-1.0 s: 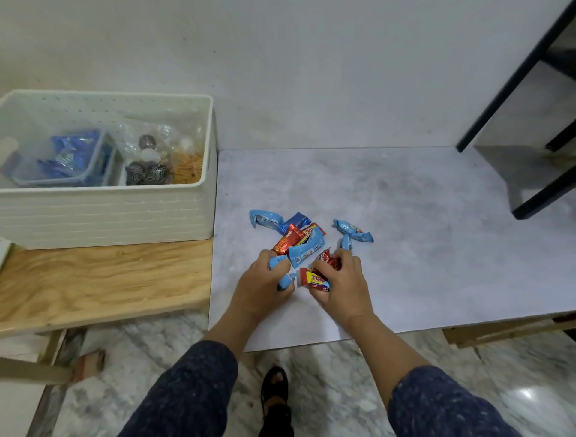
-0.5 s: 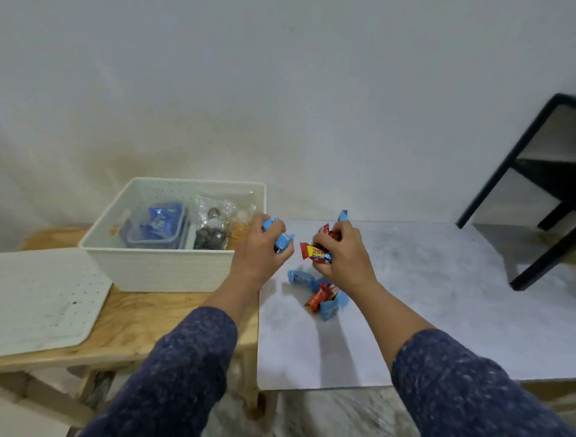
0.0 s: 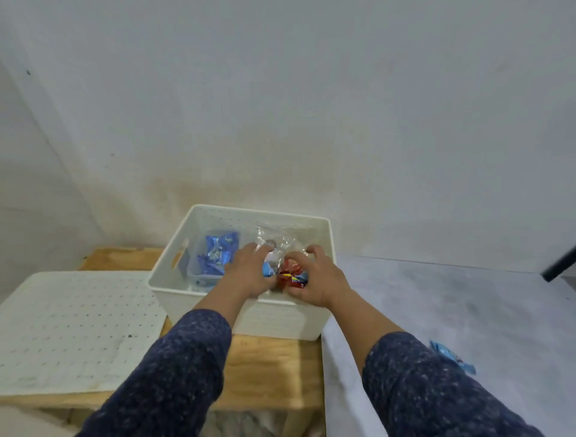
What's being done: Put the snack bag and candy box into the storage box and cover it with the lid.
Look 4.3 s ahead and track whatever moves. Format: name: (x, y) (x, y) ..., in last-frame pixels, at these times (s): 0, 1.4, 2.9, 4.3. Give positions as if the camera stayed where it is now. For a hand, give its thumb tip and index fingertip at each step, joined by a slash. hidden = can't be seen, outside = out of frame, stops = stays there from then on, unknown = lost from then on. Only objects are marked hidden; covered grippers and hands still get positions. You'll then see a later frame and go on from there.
handful of light blue wrapped candies: (268, 268) (300, 295) hidden hidden
handful of red, yellow and blue candies: (292, 274) (283, 294) (283, 294) hidden
bunch of blue and red snack packets: hidden (390, 351) (286, 250) (264, 281)
left hand: (278, 277)/(270, 244) (413, 387)/(391, 331) (288, 247)/(276, 246) (40, 411)/(8, 419)
right hand: (285, 287)/(288, 256) (426, 397)/(410, 330) (300, 260)/(306, 253) (116, 373)/(115, 324)

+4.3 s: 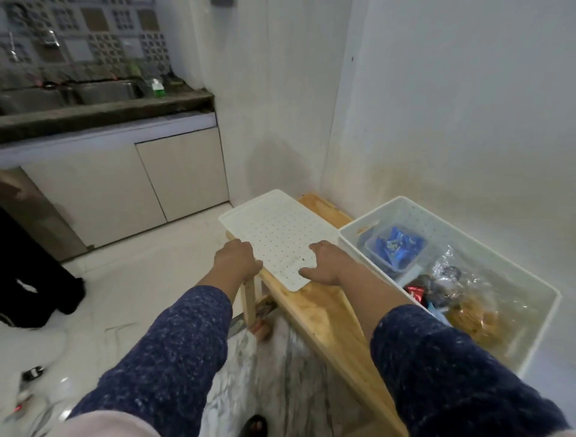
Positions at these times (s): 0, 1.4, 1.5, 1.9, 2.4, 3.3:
white perforated lid: (282, 234) (283, 229) (283, 229) (271, 231) (256, 223) (412, 268)
left hand: (261, 258)/(248, 252) (261, 244)/(248, 230) (260, 244)/(248, 228) (262, 247)/(249, 228) (251, 236)/(234, 219) (437, 317)/(388, 278)
right hand: (300, 269)/(311, 242) (278, 268)/(283, 270) (277, 268)/(282, 270) (277, 277)/(280, 280) (271, 271)/(280, 273) (484, 379)/(502, 329)

